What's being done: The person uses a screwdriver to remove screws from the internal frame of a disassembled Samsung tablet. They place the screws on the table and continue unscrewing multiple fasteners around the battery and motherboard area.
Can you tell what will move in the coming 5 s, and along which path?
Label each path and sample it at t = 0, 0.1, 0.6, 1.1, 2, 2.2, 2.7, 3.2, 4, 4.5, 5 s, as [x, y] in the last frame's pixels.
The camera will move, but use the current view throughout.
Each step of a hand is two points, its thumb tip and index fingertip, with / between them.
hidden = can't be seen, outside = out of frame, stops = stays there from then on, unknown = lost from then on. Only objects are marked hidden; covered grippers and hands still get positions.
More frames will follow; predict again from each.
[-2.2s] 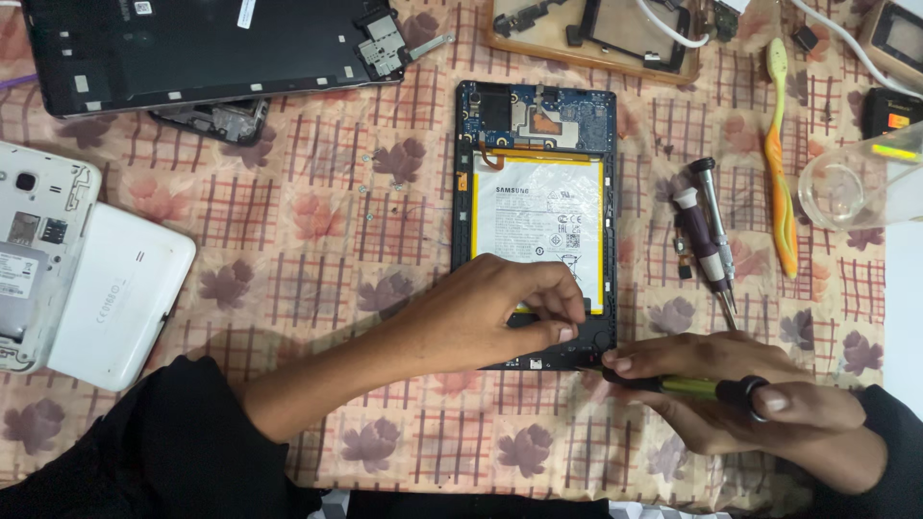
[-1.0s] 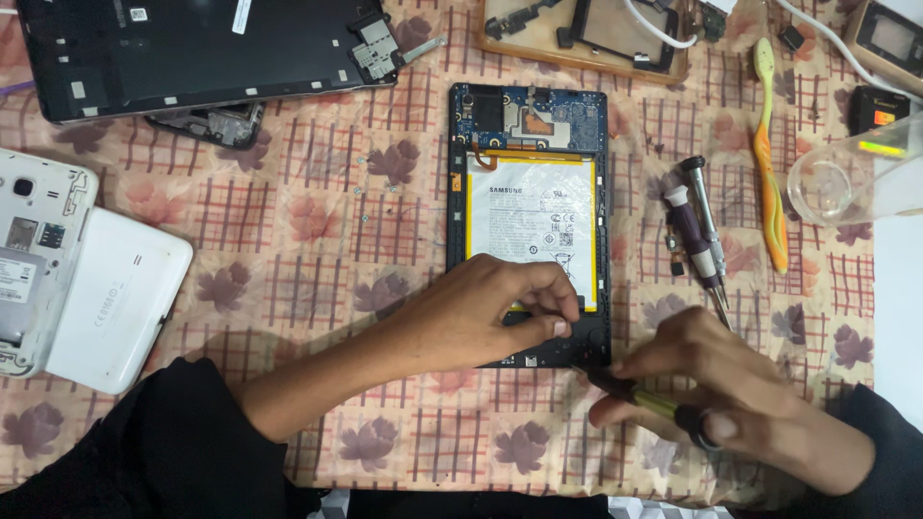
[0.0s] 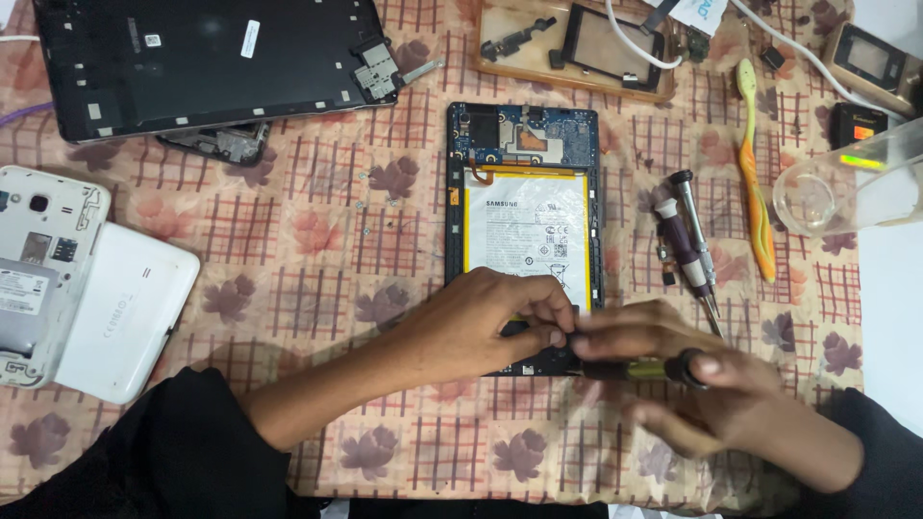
green and black screwdriver: [645, 371] [643, 378] [646, 377] [652, 366] [646, 395] [648, 390] [642, 377] [626, 397] [644, 373] [654, 382] [649, 386]
left hand: [548, 339]/[557, 329] [549, 336]/[557, 326] [429, 174]/[463, 143] [409, 176]/[461, 153] [406, 188]/[464, 143] [402, 165]/[459, 142] [407, 160]/[457, 148] [393, 156]/[453, 145] [421, 163]/[454, 139] [445, 199]/[466, 176] [478, 181]/[467, 164]
right hand: [618, 419]/[635, 377] [621, 415]/[643, 381] [624, 421]/[642, 381] [600, 389]/[700, 351] [587, 407]/[634, 389] [602, 414]/[615, 375] [699, 377]/[608, 364] [673, 413]/[605, 398] [606, 405]/[684, 368] [602, 397]/[670, 376] [598, 395]/[669, 376]

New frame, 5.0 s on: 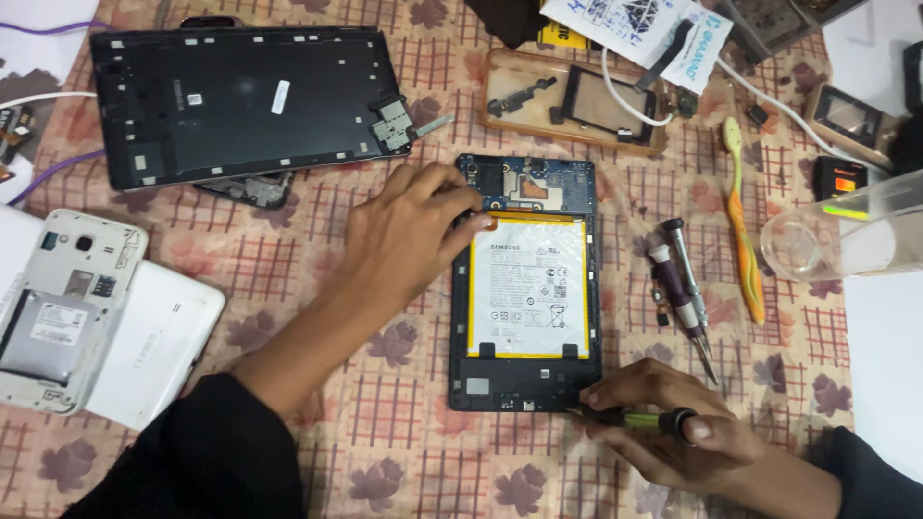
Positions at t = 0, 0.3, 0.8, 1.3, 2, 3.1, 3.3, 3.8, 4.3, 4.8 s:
green and black screwdriver: [639, 420] [637, 428] [634, 436] [634, 441] [619, 453] [625, 421] [620, 425] [620, 430] [616, 436] [618, 440]
small metal shield bracket: [394, 124] [394, 124] [394, 124] [394, 124] [394, 124] [464, 167] [474, 180] [477, 185] [482, 191] [483, 181]
left hand: [482, 225]/[472, 209] [485, 222]/[473, 203] [484, 223]/[476, 204] [474, 232]/[464, 215] [455, 205]/[458, 201] [439, 172]/[441, 151] [459, 186]/[460, 164] [465, 189]/[461, 178] [481, 227]/[477, 180] [479, 208]/[477, 196]
right hand: [594, 428]/[655, 408] [595, 430]/[645, 423] [591, 435]/[671, 433] [588, 437]/[668, 439] [659, 472]/[596, 425] [622, 436]/[592, 413] [592, 433]/[638, 430] [583, 434]/[646, 435] [583, 439]/[662, 447] [582, 439]/[664, 448]

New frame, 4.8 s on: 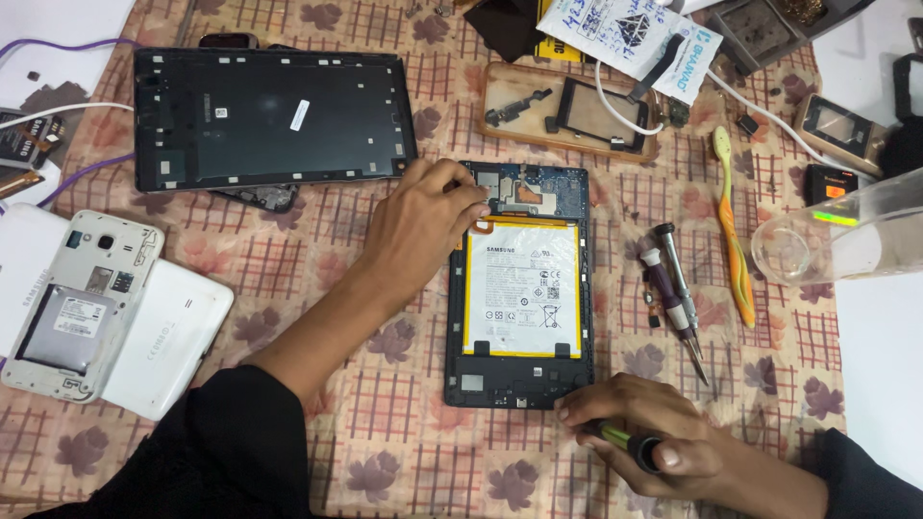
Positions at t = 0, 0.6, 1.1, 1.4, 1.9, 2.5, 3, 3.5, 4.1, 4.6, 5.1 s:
green and black screwdriver: [616, 437] [618, 438] [620, 440] [627, 436] [628, 436] [707, 272] [661, 295] [651, 316] [667, 273] [620, 155] [591, 169]
left hand: [482, 211]/[481, 200] [431, 204]/[478, 195] [394, 219]/[416, 210] [371, 236]/[383, 231] [380, 238]/[384, 238] [517, 288]/[509, 261] [520, 293]/[517, 267] [522, 289]/[518, 268] [511, 259]/[519, 225] [517, 271]/[520, 220] [520, 270]/[518, 219]
right hand: [583, 438]/[658, 441] [585, 440]/[655, 445] [592, 440]/[584, 419] [671, 443]/[589, 420] [658, 437]/[592, 421] [637, 314]/[665, 268] [582, 312]/[621, 267] [585, 312]/[597, 287] [594, 278]/[624, 240] [586, 182]/[664, 120] [564, 195]/[625, 136]

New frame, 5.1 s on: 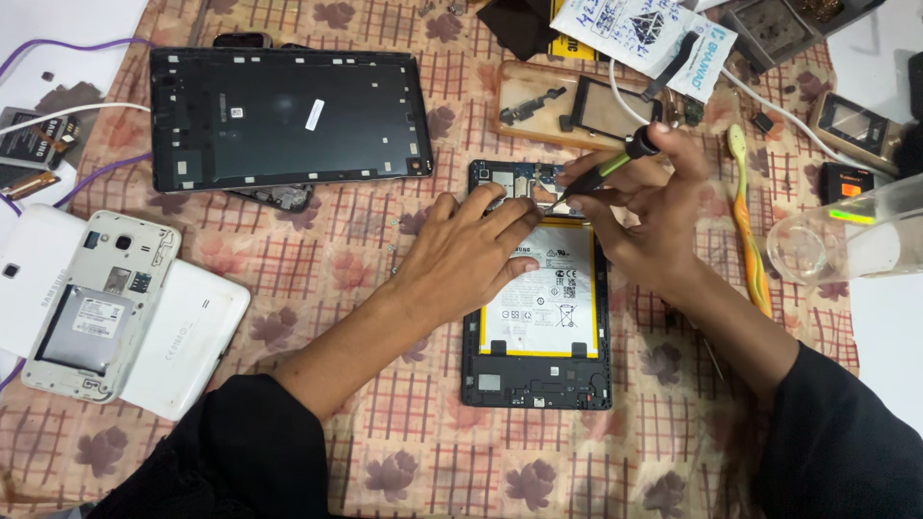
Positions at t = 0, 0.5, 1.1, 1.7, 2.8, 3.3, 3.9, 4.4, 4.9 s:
green and black screwdriver: [609, 167] [603, 166] [597, 154] [584, 178] [587, 144] [590, 165] [591, 166] [588, 157] [595, 172]
left hand: [534, 269]/[532, 218] [537, 274]/[533, 216] [538, 276]/[533, 216] [538, 279]/[531, 219] [536, 277]/[534, 218] [534, 278]/[532, 218] [462, 194]/[455, 166] [363, 227]/[384, 213] [359, 220]/[368, 216]
right hand: [579, 194]/[645, 133] [578, 193]/[641, 123] [566, 181]/[631, 109] [552, 207]/[607, 142] [575, 182]/[606, 109] [560, 193]/[626, 113] [567, 184]/[627, 110] [580, 191]/[623, 136] [561, 189]/[632, 126]

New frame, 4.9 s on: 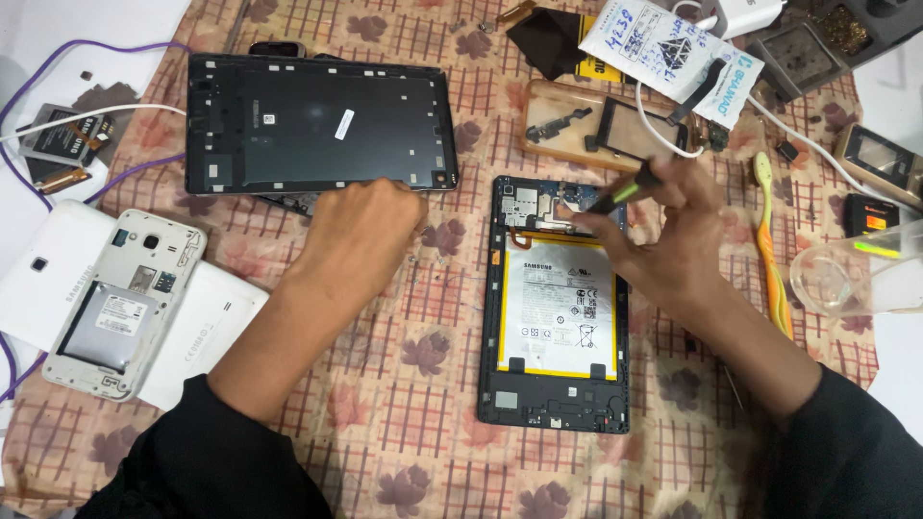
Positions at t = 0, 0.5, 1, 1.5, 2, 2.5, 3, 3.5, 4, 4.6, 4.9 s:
green and black screwdriver: [620, 193] [626, 183] [613, 184] [630, 194] [634, 187] [714, 232] [718, 262] [731, 285] [729, 288] [722, 298] [715, 298]
left hand: [382, 232]/[391, 227] [412, 229]/[411, 195] [457, 222]/[461, 208] [476, 231]/[501, 216] [490, 238]/[509, 218] [529, 259]/[539, 234] [538, 263]/[548, 238] stops
right hand: [585, 208]/[661, 150] [611, 200]/[663, 156] [597, 208]/[637, 157] [583, 209]/[663, 156] [587, 207]/[677, 155] [642, 251]/[808, 229] [636, 271]/[668, 242] [636, 290]/[664, 265] [642, 292]/[672, 267] [641, 295]/[668, 268] [636, 291]/[657, 269]

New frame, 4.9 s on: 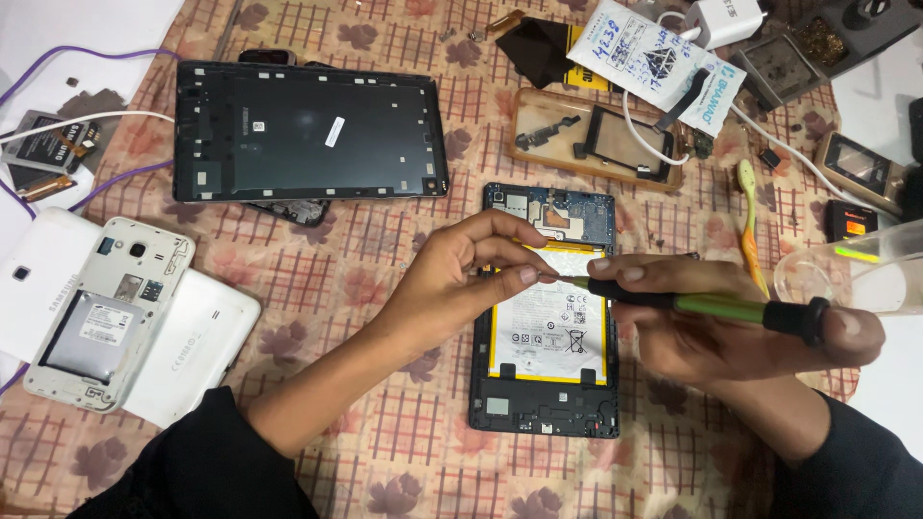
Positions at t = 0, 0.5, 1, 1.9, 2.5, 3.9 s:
green and black screwdriver: [702, 304] [693, 285] [697, 303] [703, 160] [688, 139] [674, 152]
left hand: [531, 276]/[540, 245] [527, 261]/[541, 253] [531, 273]/[541, 277] [543, 316]/[537, 238] [542, 322]/[539, 246] [546, 311]/[534, 231]
right hand: [626, 297]/[646, 275] [622, 289]/[618, 260] [621, 302]/[643, 269] [665, 174]/[767, 132] [654, 159]/[733, 106] [649, 163]/[719, 116]

